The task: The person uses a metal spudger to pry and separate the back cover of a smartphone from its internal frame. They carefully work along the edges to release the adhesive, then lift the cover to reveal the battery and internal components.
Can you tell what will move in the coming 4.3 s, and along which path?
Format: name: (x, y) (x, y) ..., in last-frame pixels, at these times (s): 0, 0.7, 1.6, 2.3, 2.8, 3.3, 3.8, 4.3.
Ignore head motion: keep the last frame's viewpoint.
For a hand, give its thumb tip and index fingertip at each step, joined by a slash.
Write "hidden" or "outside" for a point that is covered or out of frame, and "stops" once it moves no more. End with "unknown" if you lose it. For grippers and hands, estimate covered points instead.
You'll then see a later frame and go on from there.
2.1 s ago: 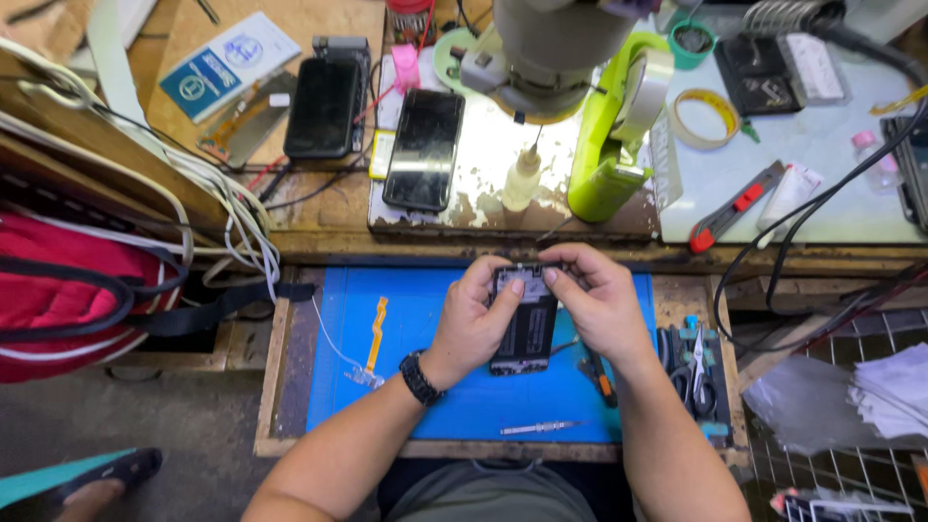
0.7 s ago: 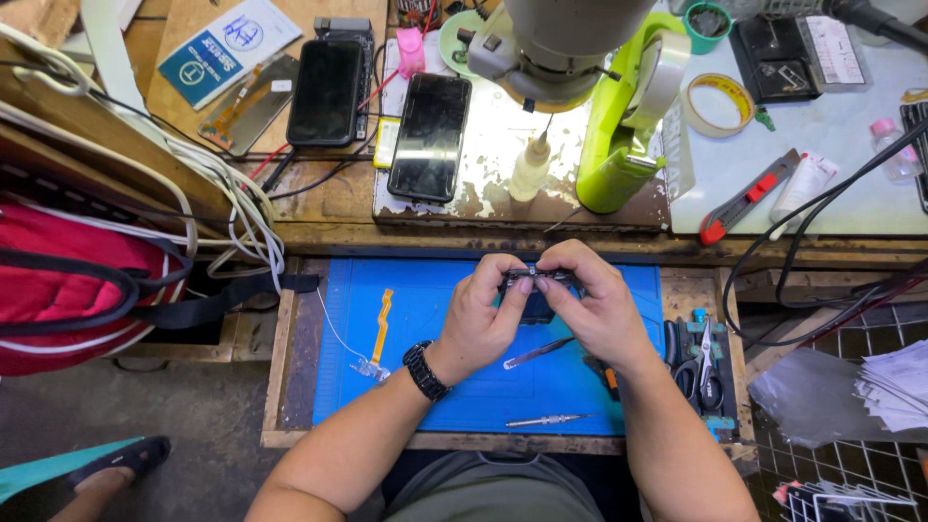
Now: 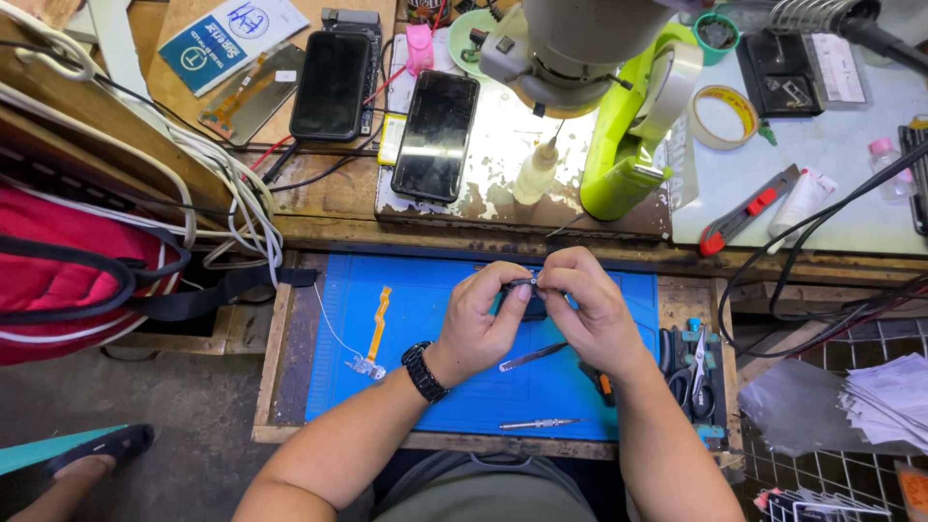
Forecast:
opened smartphone body: (531, 297) (536, 291) (542, 296) (525, 281) (531, 292) (537, 276) (529, 295) (524, 330)
left hand: (527, 288)/(527, 280) (532, 283)/(526, 275) (532, 281)/(526, 266) (511, 260)/(512, 246) (514, 266)/(505, 246) (469, 259)/(490, 245) (519, 325)/(523, 277) (507, 356)/(514, 298)
right hand: (541, 293)/(542, 282) (542, 287)/(547, 268) (562, 286)/(553, 269) (540, 295)/(533, 270) (558, 299)/(550, 274) (588, 289)/(591, 279) (574, 310)/(575, 295) (586, 360)/(590, 347)

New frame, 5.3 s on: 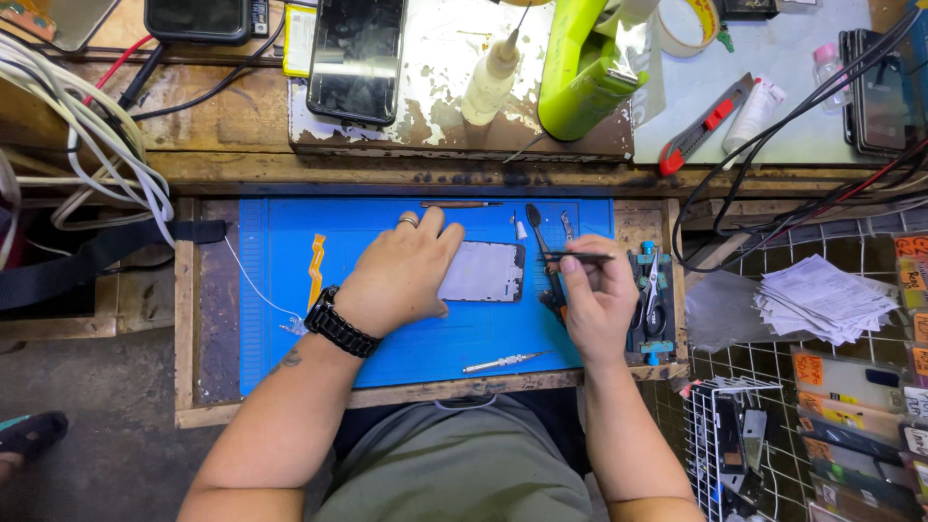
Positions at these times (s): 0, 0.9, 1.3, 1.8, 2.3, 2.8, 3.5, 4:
opened smartphone body: (467, 271) (463, 277) (466, 292) (464, 281) stops
dark metal tweezers: (577, 257) (556, 236) (561, 255) (527, 254) (508, 254) (509, 259) stops
left hand: (438, 315)/(448, 245) (428, 298)/(437, 255) (430, 312)/(440, 275) (434, 306)/(442, 265) (442, 313)/(437, 275) stops
right hand: (568, 258)/(578, 247) (535, 234)/(539, 218) (538, 254)/(548, 243) (509, 258)/(512, 247) (494, 261)/(494, 248) (494, 262)/(496, 253) stops

